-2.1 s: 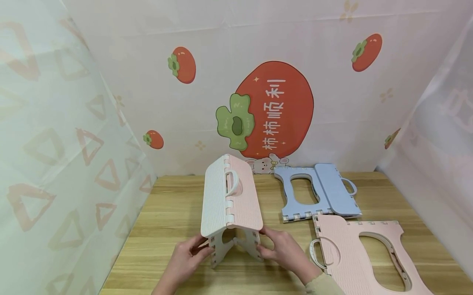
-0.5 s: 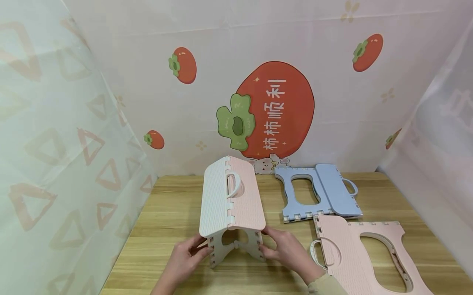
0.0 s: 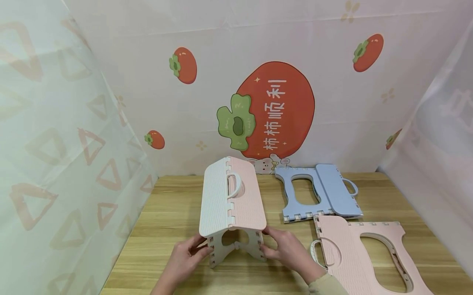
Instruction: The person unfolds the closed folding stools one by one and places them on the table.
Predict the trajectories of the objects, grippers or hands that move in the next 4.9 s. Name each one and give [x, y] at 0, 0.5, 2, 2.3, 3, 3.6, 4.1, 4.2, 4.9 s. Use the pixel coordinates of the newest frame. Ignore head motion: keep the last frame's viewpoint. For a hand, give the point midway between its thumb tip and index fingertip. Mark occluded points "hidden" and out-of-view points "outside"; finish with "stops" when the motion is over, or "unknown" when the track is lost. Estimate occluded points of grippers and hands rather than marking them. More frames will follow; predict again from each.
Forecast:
left hand: [209, 242] [209, 242] [208, 242] [196, 235] [196, 204] [218, 202] stops
right hand: [256, 240] [256, 239] [257, 238] [267, 229] [262, 206] [241, 200] [238, 203] stops

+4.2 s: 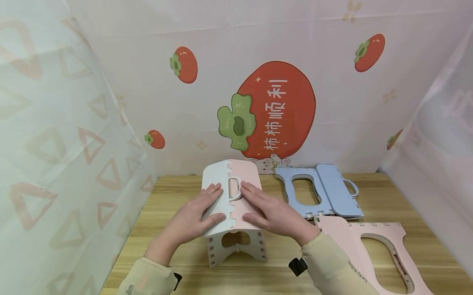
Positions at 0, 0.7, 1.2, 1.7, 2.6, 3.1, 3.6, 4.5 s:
right hand: [239, 204] [240, 206] [240, 205] [239, 205] [229, 226] [227, 231] [232, 225] [240, 218]

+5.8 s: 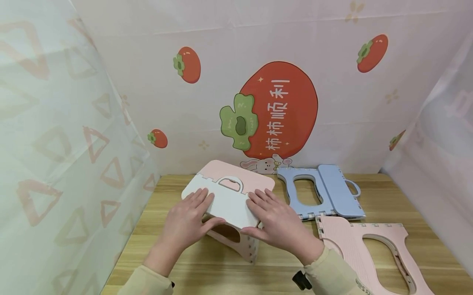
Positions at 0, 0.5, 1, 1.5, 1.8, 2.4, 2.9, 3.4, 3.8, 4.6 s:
pink and white folding stool: [229, 208] [228, 208] [227, 207] [225, 205] [224, 205] [223, 204] [222, 202] [218, 200] [212, 196] [205, 191]
left hand: [215, 209] [215, 210] [215, 208] [223, 206] stops
right hand: [241, 217] [242, 219] [244, 216] [244, 212] [245, 209] [246, 207] [247, 208] [242, 204] [236, 200] [227, 193]

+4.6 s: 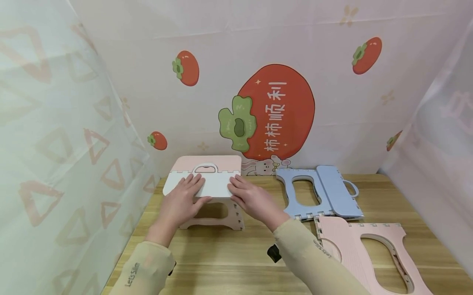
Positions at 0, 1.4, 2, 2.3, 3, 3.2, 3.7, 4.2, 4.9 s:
pink and white folding stool: [204, 192] [196, 184] stops
left hand: [203, 189] [194, 181] [193, 181] [194, 181] [192, 179] [192, 178] [193, 181] [203, 191] [226, 206]
right hand: [225, 194] [216, 183] [217, 183] [217, 184] [228, 193] [238, 197] [273, 199] [298, 205] [332, 231]

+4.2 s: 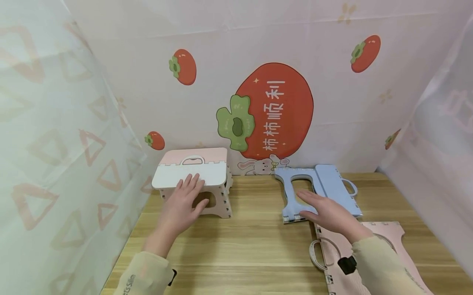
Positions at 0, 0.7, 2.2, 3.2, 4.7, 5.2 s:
pink folding stool: [364, 258] [364, 258] [355, 257] [337, 257] [334, 258] [332, 257]
left hand: [202, 192] [224, 206] [265, 231] [269, 242] [283, 259] [283, 260]
right hand: [297, 205] [332, 230] [340, 263] [321, 263] [318, 264] [333, 274]

